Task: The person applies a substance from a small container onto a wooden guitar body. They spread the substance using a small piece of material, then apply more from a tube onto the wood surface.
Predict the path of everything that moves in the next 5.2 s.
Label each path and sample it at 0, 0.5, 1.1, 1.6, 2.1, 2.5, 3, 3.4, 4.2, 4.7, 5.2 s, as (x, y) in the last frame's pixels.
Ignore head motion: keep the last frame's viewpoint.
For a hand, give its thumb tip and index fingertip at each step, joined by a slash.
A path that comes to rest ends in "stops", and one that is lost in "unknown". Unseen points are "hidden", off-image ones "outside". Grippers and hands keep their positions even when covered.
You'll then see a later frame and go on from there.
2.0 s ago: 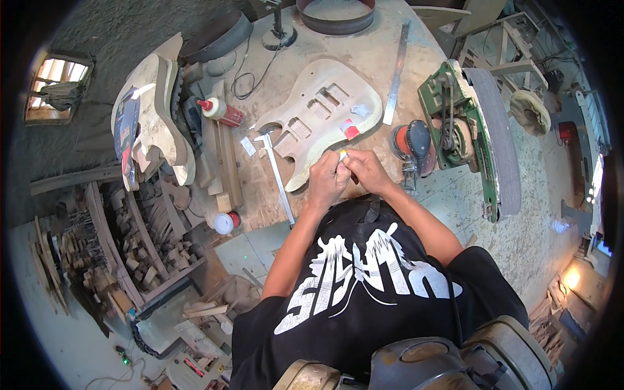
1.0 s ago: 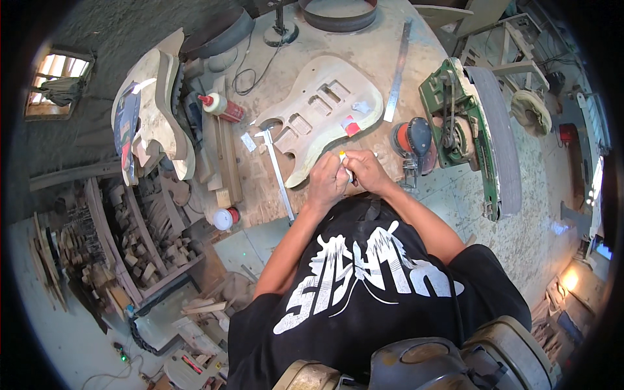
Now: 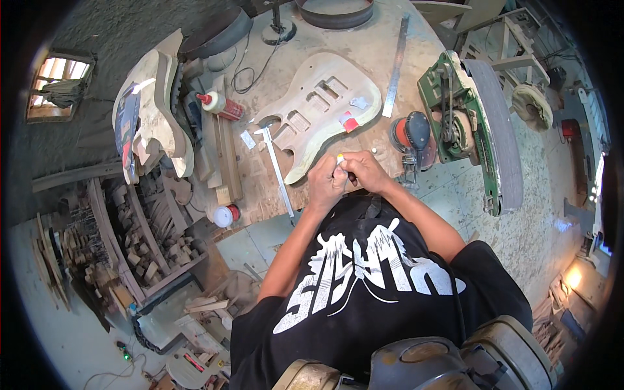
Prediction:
small white tube with yellow neck: (340, 162) (334, 164) (329, 161) (326, 160) (327, 159) (327, 157) (329, 157) (330, 160) (328, 164) (327, 190) (319, 201)
small red and white spreader card: (348, 122) (348, 122) (347, 121) (342, 137) (337, 138) (338, 138) (337, 140) (338, 144) (344, 139) (358, 99) (349, 105)
small dark-handled pick tool: (352, 178) (356, 134) hidden hidden hidden hidden hidden hidden hidden (356, 131) (356, 131)
left hand: (343, 165)/(333, 170) (331, 169)/(325, 171) (329, 166)/(319, 170) (325, 170)/(316, 169) (326, 170)/(317, 168) (326, 169)/(317, 168) (328, 170)/(318, 167) (327, 172)/(320, 169) (326, 169)/(320, 169) (323, 189)/(322, 192) (316, 200)/(313, 204)
right hand: (344, 163)/(343, 174) (358, 130)/(365, 134) (347, 127)/(361, 119) (351, 136)/(351, 134) (344, 136)/(345, 133) (345, 136)/(346, 134) (344, 137)/(345, 135) (344, 142)/(346, 140) (351, 138)/(350, 138) (365, 96)/(370, 95) (356, 96)/(361, 94)

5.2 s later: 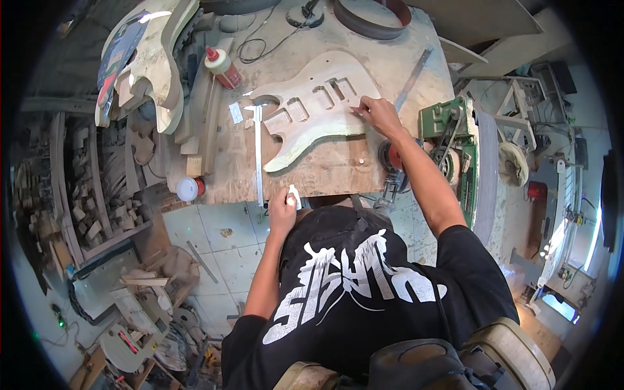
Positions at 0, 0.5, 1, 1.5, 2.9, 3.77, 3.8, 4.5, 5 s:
left hand: (292, 195)/(287, 198) (288, 198)/(284, 201) (286, 197)/(283, 202) (285, 200)/(282, 204) (286, 199)/(283, 204) (283, 196)/(281, 203) (283, 196)/(281, 203) (280, 196)/(280, 204) (278, 196)/(277, 203)

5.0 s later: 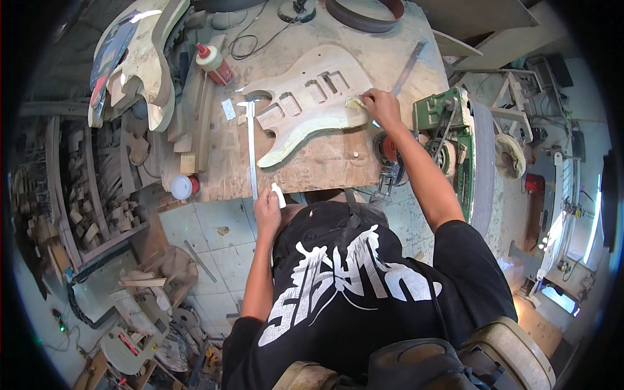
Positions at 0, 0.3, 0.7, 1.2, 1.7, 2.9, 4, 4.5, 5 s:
right hand: (366, 100)/(364, 100) (356, 102)/(356, 102) (360, 90)/(358, 90) (359, 102)/(358, 100) (364, 96)/(363, 97) (353, 119)/(352, 119) (362, 96)/(360, 92) (365, 108)/(364, 106) (372, 92)/(372, 91)

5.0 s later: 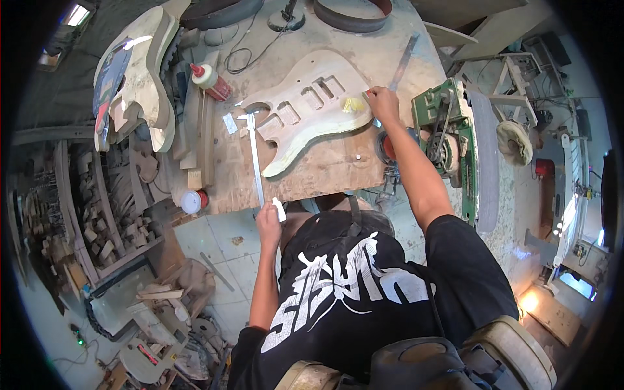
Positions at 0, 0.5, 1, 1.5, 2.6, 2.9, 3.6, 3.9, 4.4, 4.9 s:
right hand: (370, 92)/(370, 92) (365, 95)/(364, 95) (357, 104)/(353, 103) (359, 120)/(355, 117) (358, 109)/(352, 108) (354, 117)/(350, 111) (357, 111)/(352, 110) (354, 98)/(350, 98) (358, 110)/(353, 106) (364, 98)/(360, 97)

